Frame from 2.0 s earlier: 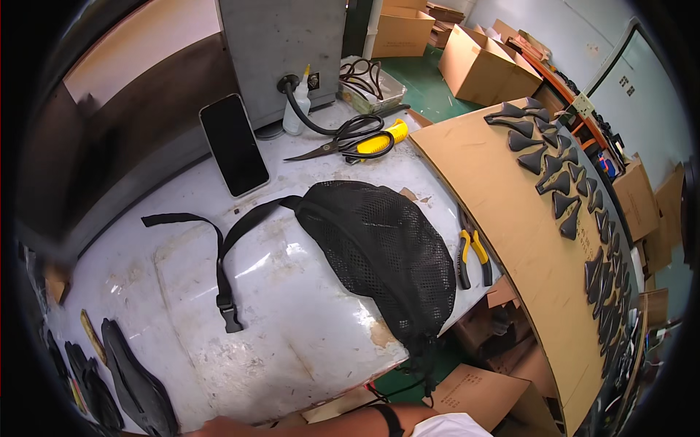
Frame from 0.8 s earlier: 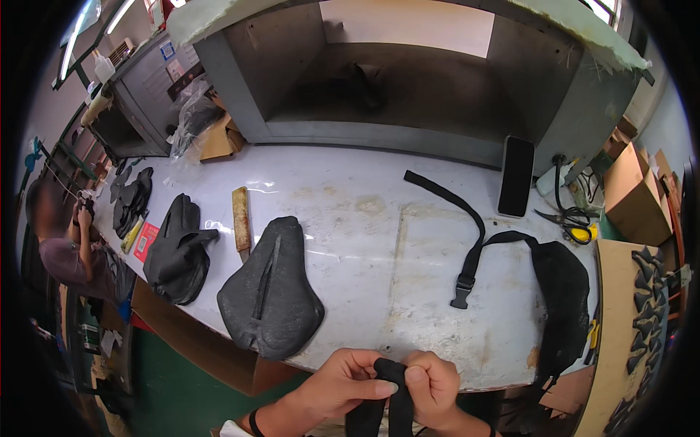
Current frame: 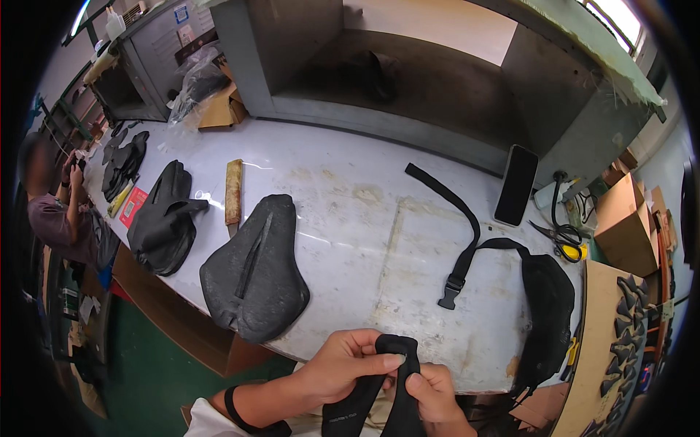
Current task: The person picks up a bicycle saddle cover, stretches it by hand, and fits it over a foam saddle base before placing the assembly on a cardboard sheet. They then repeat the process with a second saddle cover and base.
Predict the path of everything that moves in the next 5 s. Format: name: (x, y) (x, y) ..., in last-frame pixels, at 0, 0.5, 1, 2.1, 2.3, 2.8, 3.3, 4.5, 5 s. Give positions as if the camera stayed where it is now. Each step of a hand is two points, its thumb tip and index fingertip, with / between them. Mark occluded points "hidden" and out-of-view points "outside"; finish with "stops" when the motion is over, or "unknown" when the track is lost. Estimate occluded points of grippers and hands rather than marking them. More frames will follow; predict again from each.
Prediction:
black saddle pad with fitted cover: (394, 404) (379, 397) (369, 391) (391, 403) (380, 401) (385, 405) (374, 408) (385, 345) (350, 326)
left hand: (394, 356)/(401, 353) (387, 351)/(393, 343) (366, 334)/(371, 325) (380, 360)/(390, 353) (377, 352)/(384, 354) (397, 364)/(388, 372) (395, 371)/(374, 384) (387, 386)/(395, 372) (390, 394)/(391, 379)
right hand: (408, 377)/(389, 374) (388, 410)/(379, 407) (386, 432)/(380, 430) (422, 373)/(400, 383) (391, 376)/(394, 362) (410, 379)/(403, 380) (418, 366)/(412, 356) (412, 379)/(398, 351) (409, 361)/(426, 330)

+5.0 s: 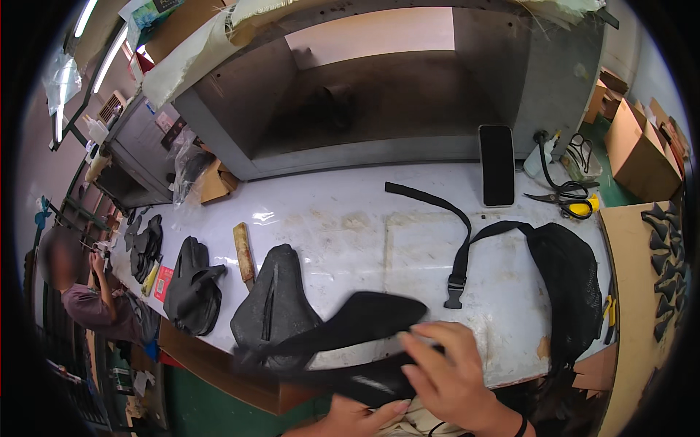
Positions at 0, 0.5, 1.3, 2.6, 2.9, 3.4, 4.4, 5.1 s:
black saddle pad with fitted cover: (350, 344) (350, 373) (347, 406) (355, 385) (375, 389) (410, 384) (436, 377) (398, 412)
left hand: (405, 400)/(404, 386) (368, 368)/(377, 347) (385, 392)/(390, 387) (371, 379)/(381, 373) (384, 367)/(394, 359) (372, 362)/(368, 358) (405, 366)/(401, 376) (391, 375)/(395, 381)
right hand: (409, 367)/(414, 335) (412, 381)/(420, 353) (408, 379)/(407, 397) (417, 380)/(405, 395) (437, 371)/(424, 378) (452, 369)/(462, 373) (414, 394)/(427, 357) (408, 392)/(407, 353)

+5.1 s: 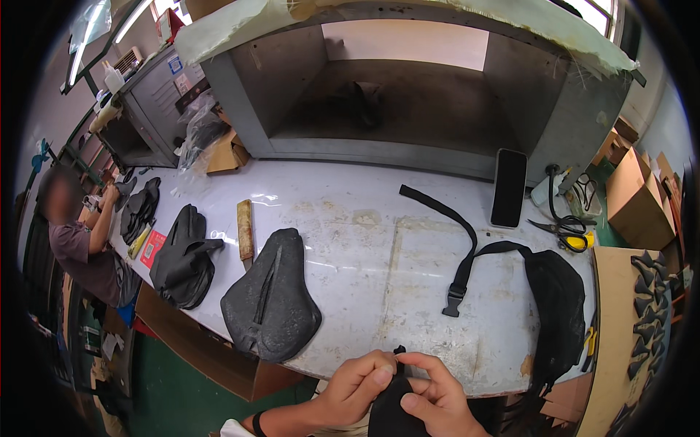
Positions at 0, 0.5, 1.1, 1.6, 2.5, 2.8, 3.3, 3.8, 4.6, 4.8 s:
black saddle pad with fitted cover: (394, 410) (419, 400) (396, 390) (413, 368) (406, 355) (425, 370) (414, 312) (209, 327) hidden hidden
left hand: (391, 372)/(392, 379) (378, 357)/(382, 376) (379, 358)/(379, 372) (393, 358)/(390, 373) (406, 356)/(397, 351) (360, 340)/(384, 344) (355, 335)/(383, 369) (343, 329)/(365, 336) (388, 361)/(387, 359) (389, 360)/(387, 359)
right hand: (407, 390)/(407, 353) (432, 384)/(444, 342) (409, 391)/(428, 332) (426, 362)/(454, 312) (432, 337)/(435, 306) (525, 331)/(470, 318) (454, 372)/(419, 356) (308, 415)/(301, 385) (622, 383)/(619, 383) (640, 365)/(637, 365)

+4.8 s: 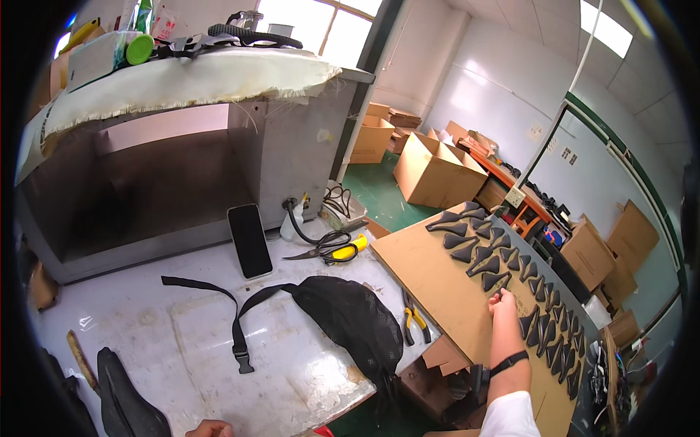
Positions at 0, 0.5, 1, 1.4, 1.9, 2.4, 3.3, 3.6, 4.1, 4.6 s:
black split foam saddle base: (502, 291) (401, 364) (170, 413) (194, 429) (173, 411) (183, 416) (226, 418) stops
left hand: (226, 430)/(228, 430) (228, 436)/(227, 408) (169, 422)/(163, 392) (192, 434)/(194, 404) (164, 419)/(164, 390) (195, 423)/(167, 388) outside/(238, 419) outside/(241, 432) outside outside
right hand: (496, 286)/(493, 288) (410, 366)/(419, 363) outside/(268, 436) (249, 428)/(249, 419) outside/(302, 436) outside (360, 421)/(355, 419) (348, 418)/(356, 418) outside outside

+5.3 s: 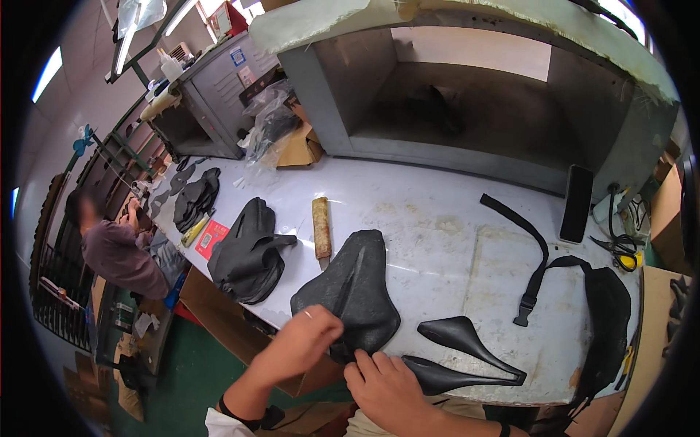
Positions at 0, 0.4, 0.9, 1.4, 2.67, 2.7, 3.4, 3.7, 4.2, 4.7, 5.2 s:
black saddle cover with white lettering: (348, 295) (349, 296) (349, 296) (291, 253) (427, 411) (437, 406) (524, 409) (483, 373) (471, 364) (467, 360) (466, 359)
left hand: (337, 337)/(338, 329) (344, 354)/(344, 340) (337, 334)/(335, 332) (243, 262)/(250, 266) (369, 379)/(418, 374) (372, 374)/(424, 370) outside/(496, 423) (449, 391)/(458, 353) (436, 380)/(437, 331) (435, 377)/(436, 328) (417, 379)/(400, 334)
right hand: (359, 384)/(361, 373) (362, 385)/(364, 376) (358, 384)/(360, 374) (356, 383)/(360, 378) outside outside outside (532, 396)/(536, 399) (520, 384)/(522, 389) (517, 381)/(520, 386) (519, 376)/(525, 371)

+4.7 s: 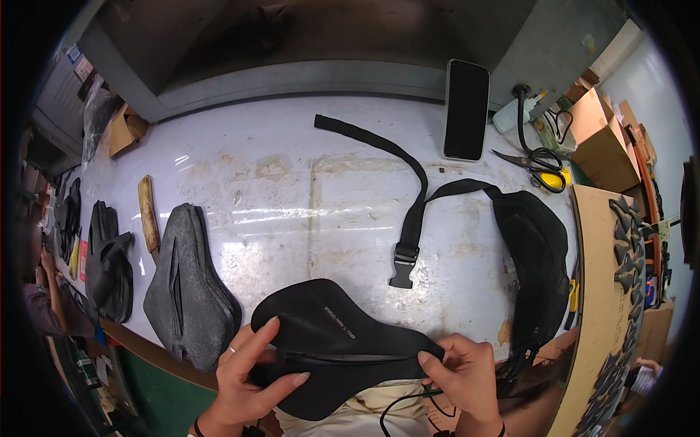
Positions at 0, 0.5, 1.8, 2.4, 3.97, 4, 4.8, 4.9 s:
black split foam saddle base: (338, 346) (341, 350) (422, 420) (473, 416) (499, 395) (498, 398) (459, 374) (459, 375)
black saddle cover with white lettering: (337, 347) (340, 341) (311, 416) outside (492, 435) outside (479, 423) (481, 424)
left hand: (303, 376)/(274, 319) (293, 372)/(247, 326) (300, 427)/(291, 408) (301, 406)/(311, 393) (368, 435)/(374, 432) (368, 436)/(373, 434) outside/(388, 411) outside/(385, 413)
right hand: (422, 355)/(430, 359) (423, 351)/(432, 340) outside/(463, 411) (448, 383)/(472, 322) (414, 431)/(411, 421) (412, 434)/(407, 423) (429, 417)/(410, 418) (429, 416)/(410, 416)

